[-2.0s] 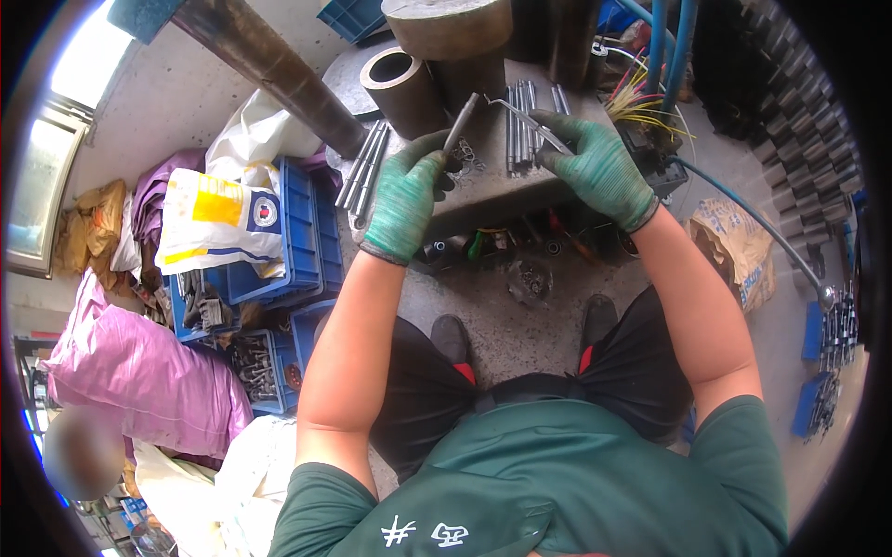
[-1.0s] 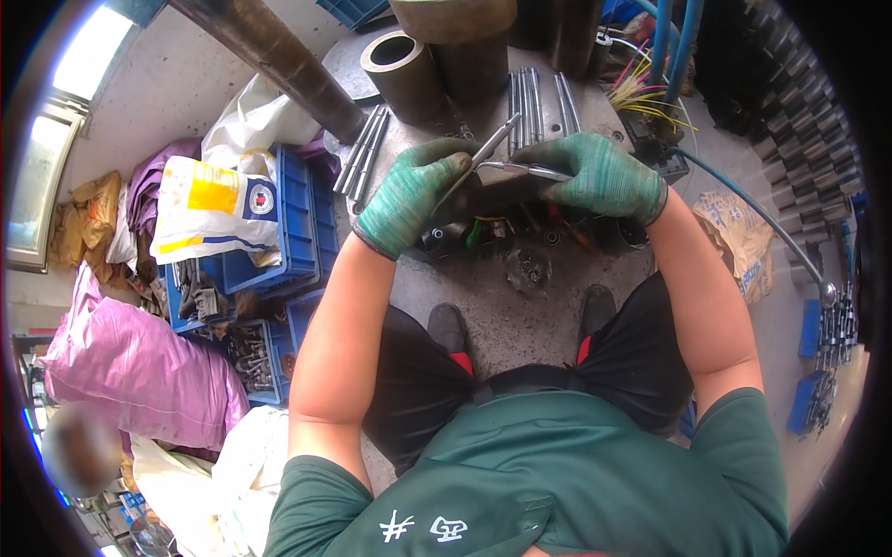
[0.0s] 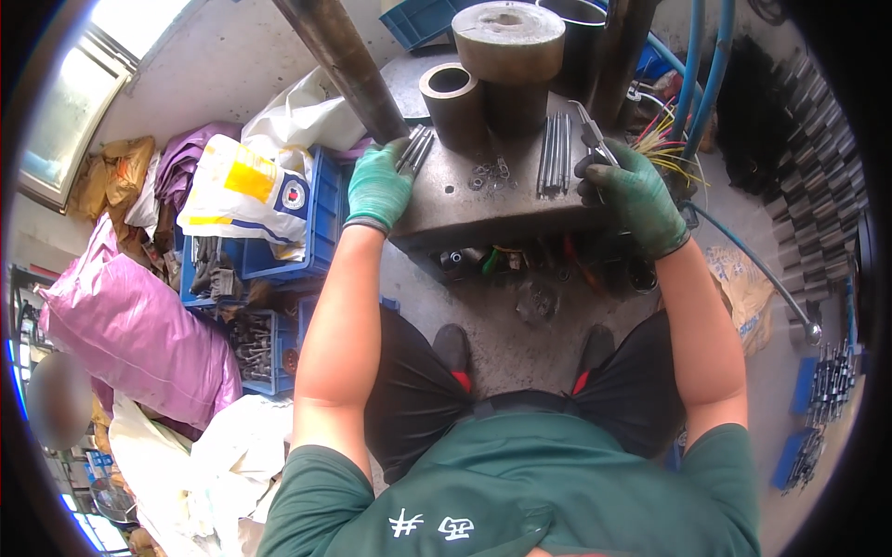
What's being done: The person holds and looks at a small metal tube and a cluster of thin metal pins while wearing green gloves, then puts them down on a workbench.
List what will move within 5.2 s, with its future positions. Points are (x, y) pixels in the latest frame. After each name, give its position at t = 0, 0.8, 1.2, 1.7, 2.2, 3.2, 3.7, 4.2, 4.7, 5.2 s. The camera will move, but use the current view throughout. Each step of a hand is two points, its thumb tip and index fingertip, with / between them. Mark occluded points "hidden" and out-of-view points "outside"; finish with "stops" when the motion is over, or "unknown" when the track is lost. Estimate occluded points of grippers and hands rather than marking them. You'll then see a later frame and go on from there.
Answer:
bent-nose snap ring pliers: (595, 136) (614, 150) (556, 197) (612, 150) (617, 150) (532, 203) (531, 203) (530, 204) (553, 177) (551, 202)
steel shaft: (602, 144) (601, 142) (507, 172) (496, 188) (508, 234) (473, 174) (469, 173) (471, 173) (479, 166) (504, 188)
left hand: (410, 163)/(405, 141) (434, 181)/(450, 145) (503, 177)/(507, 164) (490, 200)/(487, 180) (486, 231)/(493, 216) (486, 197)/(491, 187) (484, 195)/(488, 184) (486, 196)/(492, 185) (473, 182)/(484, 172) (495, 196)/(496, 174)
right hand: (595, 170)/(580, 151) (605, 156)/(612, 150) (538, 205)/(539, 187) (587, 156)/(584, 145) (594, 155)/(591, 147) (565, 219)/(534, 185) (561, 219)/(534, 187) (566, 215)/(533, 187) (569, 203)/(554, 168) (564, 219)/(546, 187)

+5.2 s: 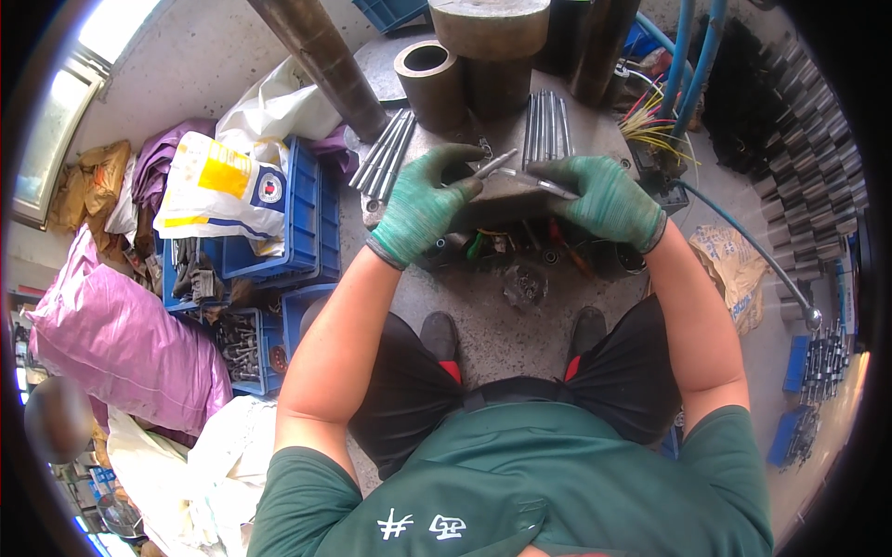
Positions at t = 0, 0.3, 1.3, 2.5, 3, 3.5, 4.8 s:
bent-nose snap ring pliers: (537, 182) (542, 171) (522, 193) (484, 218) (484, 208) (527, 157) (510, 174)
steel shaft: (486, 170) (491, 163) (495, 167) (411, 121) (400, 122) (458, 134) (425, 141)
left hand: (476, 179)/(476, 155) (467, 205)/(484, 161) (457, 183)/(486, 164) (408, 133)/(415, 105) (401, 138)/(415, 117) (456, 177)/(462, 152) (461, 165)/(452, 167)
right hand: (551, 201)/(530, 167) (560, 202)/(534, 167) (545, 222)/(517, 189) (490, 232)/(498, 197) (505, 218)/(502, 196) (523, 174)/(522, 155) (549, 190)/(511, 151)

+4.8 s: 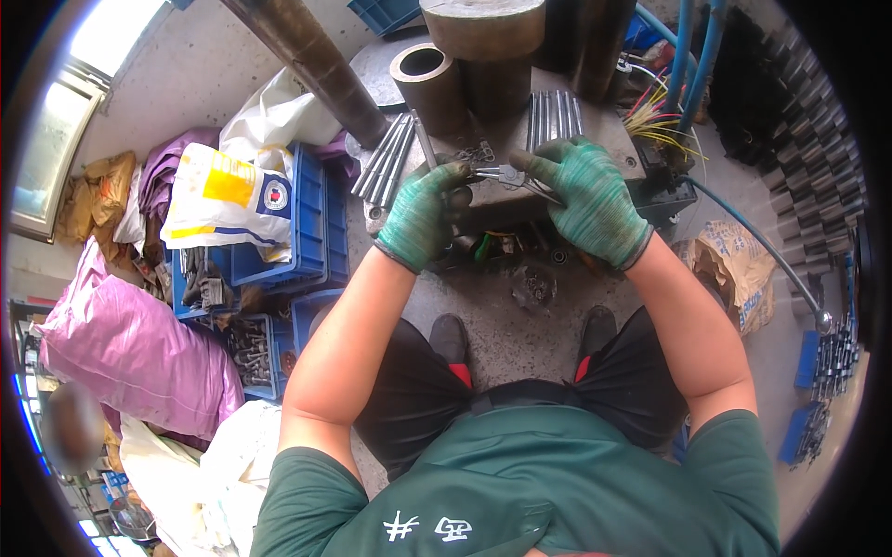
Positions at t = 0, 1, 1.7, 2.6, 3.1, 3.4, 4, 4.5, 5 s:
bent-nose snap ring pliers: (513, 177) (545, 148) (533, 201) (533, 196) (587, 118) (593, 106) (605, 85) (624, 76) (645, 79)
steel shaft: (426, 146) (476, 150) (491, 188) (476, 187) (389, 143) hidden hidden hidden hidden
bunch of steel shafts: (385, 160) (385, 160) (385, 160) (385, 160) (385, 160) (384, 146) (379, 169) (355, 296) (349, 360)
left hand: (464, 169)/(455, 172) (461, 176)/(470, 156) (475, 187)/(491, 176) (468, 167)/(491, 175) (395, 150)/(382, 133) (404, 163)/(387, 134) (396, 182)/(365, 160) (373, 290)/(376, 288) (358, 380)/(342, 369)
right hand: (553, 192)/(513, 154) (559, 170)/(546, 134) (558, 222)/(532, 184) (552, 226)/(527, 183) (583, 150)/(571, 127) (590, 137)/(577, 117) (593, 112)/(583, 100) (615, 102)/(597, 93) (632, 113)/(626, 101)

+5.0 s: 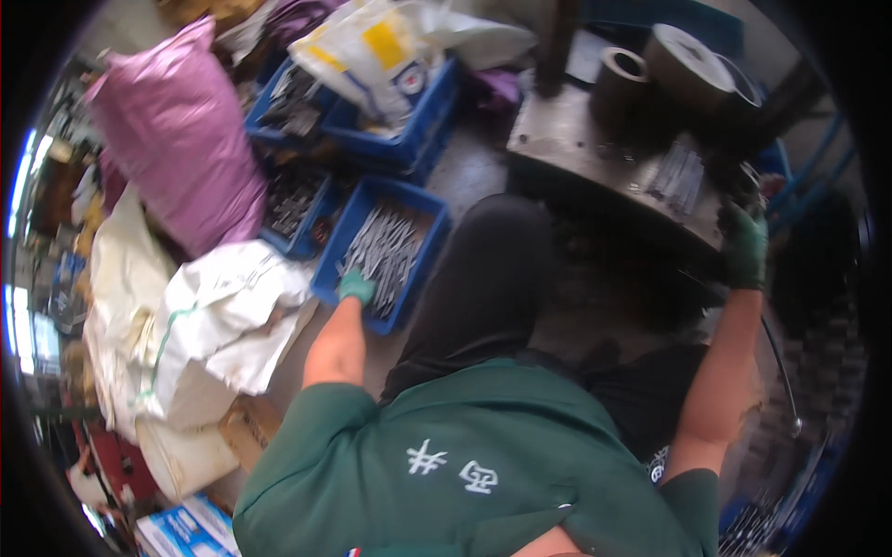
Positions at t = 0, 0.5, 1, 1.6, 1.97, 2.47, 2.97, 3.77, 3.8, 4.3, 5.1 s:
bent-nose snap ring pliers: (753, 184) (695, 192) (688, 193) (688, 189) (715, 197) (712, 202) (691, 192) (679, 183) (679, 183) (667, 176) (655, 146)
steel shaft: hidden hidden (691, 177) (660, 216) (633, 189) (624, 211) (607, 128) (599, 121) (598, 121) (624, 140) (578, 111)
left hand: (369, 281)/(359, 264) (418, 134)/(411, 120) (617, 140)/(622, 115) (634, 195)/(660, 179) (614, 189)/(629, 175) (605, 198)/(620, 190) (600, 145)/(600, 135) (600, 143)/(601, 147) (601, 143)/(602, 146) (624, 167)/(624, 166) (592, 123)/(595, 121)
right hand: (731, 200)/(731, 189) (685, 201)/(695, 191) (687, 204)/(695, 200) (670, 198)/(655, 189) (699, 191)/(694, 186) (700, 195)/(692, 187) (681, 203)/(675, 184) (678, 206)/(669, 184) (677, 207)/(668, 185) (641, 182)/(647, 178) (642, 162)/(650, 157)

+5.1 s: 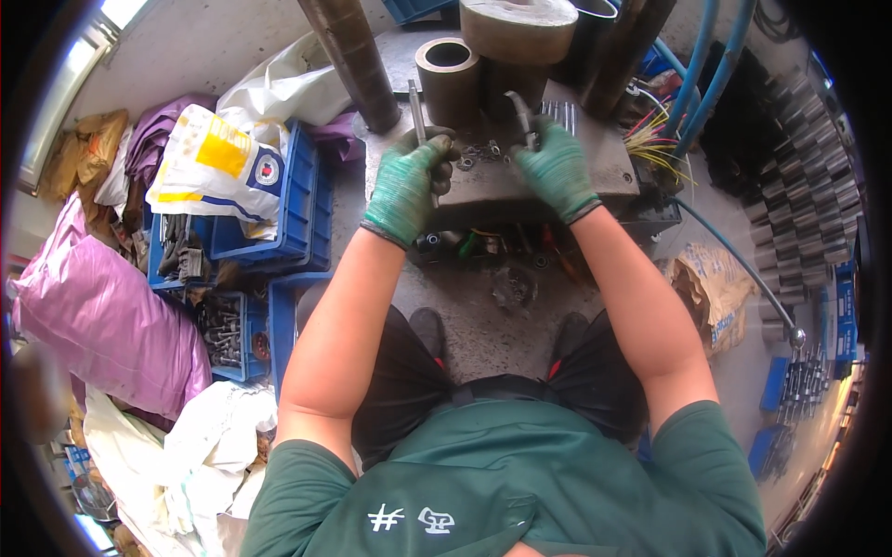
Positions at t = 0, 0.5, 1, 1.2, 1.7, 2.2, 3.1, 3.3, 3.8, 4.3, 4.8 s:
bent-nose snap ring pliers: (525, 123) (541, 158) (530, 185) (529, 187) (530, 188) (531, 189) (529, 194) (548, 176) (564, 173) (564, 171) (532, 200)
steel shaft: (422, 136) (444, 131) (470, 142) (473, 144) (477, 144) (477, 144) (479, 146) (478, 138) (496, 164) (514, 152) (511, 171)
left hand: (442, 142)/(446, 136) (462, 157)/(467, 149) (485, 176)/(489, 159) (487, 177)/(491, 159) (487, 182)/(493, 163) (485, 183)/(492, 165) (486, 184)/(492, 166) (471, 166)/(484, 158) (477, 184)/(475, 160) (485, 190)/(498, 161) (478, 183)/(502, 161)
right hand: (518, 148)/(526, 135) (569, 199)/(544, 143) (566, 199)/(533, 163) (559, 201)/(532, 166) (555, 202)/(532, 167) (553, 202)/(534, 167) (556, 200)/(531, 171) (564, 193)/(547, 160) (580, 195)/(564, 155) (575, 208)/(556, 173) (553, 232)/(528, 199)

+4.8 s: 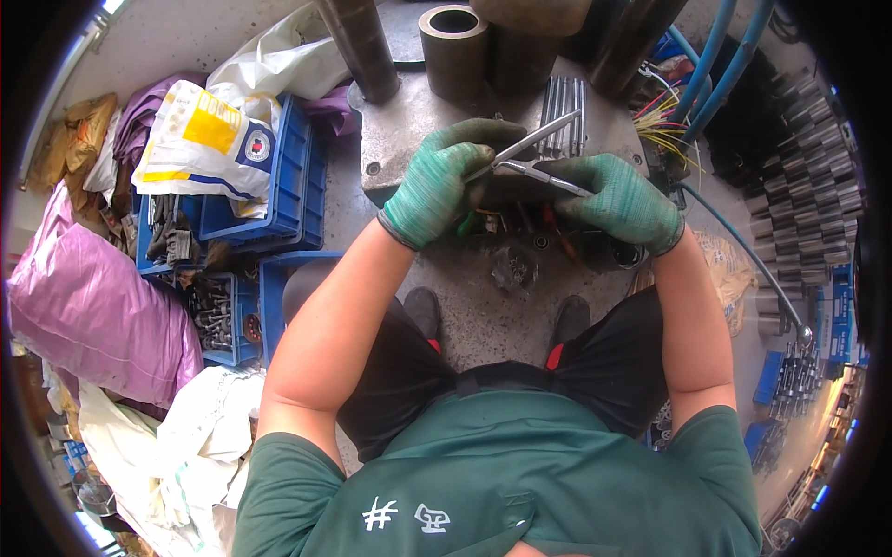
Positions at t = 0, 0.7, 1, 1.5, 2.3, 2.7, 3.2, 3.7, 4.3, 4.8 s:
bent-nose snap ring pliers: (544, 177) (525, 178) (508, 167) (505, 184) (586, 131) (583, 133) (546, 135) (528, 151) (571, 130) (592, 138)
steel shaft: (521, 145) (456, 105) (416, 94) (411, 89) (500, 111) (515, 116) (449, 95) (441, 94) (474, 101) (505, 135)
small snap ring: hidden hidden hidden hidden (531, 167) (538, 165) (488, 135) (487, 135) (526, 98) (549, 110)
left hand: (487, 156)/(511, 134) (437, 111)/(459, 90) (419, 98)/(428, 74) (403, 104)/(447, 82) (518, 158)/(522, 147) (536, 158)/(535, 150) (477, 126)/(490, 133) (475, 129)/(476, 132) (474, 129)/(483, 114) (488, 158)/(491, 132)
right hand: (565, 211)/(539, 175) (530, 212)/(515, 182) (526, 172)/(524, 154) (523, 186)/(525, 170) (550, 170)/(544, 144) (548, 163)/(548, 124) (563, 185)/(558, 121) (566, 184)/(544, 133) (589, 160)/(577, 120) (607, 164)/(594, 125)

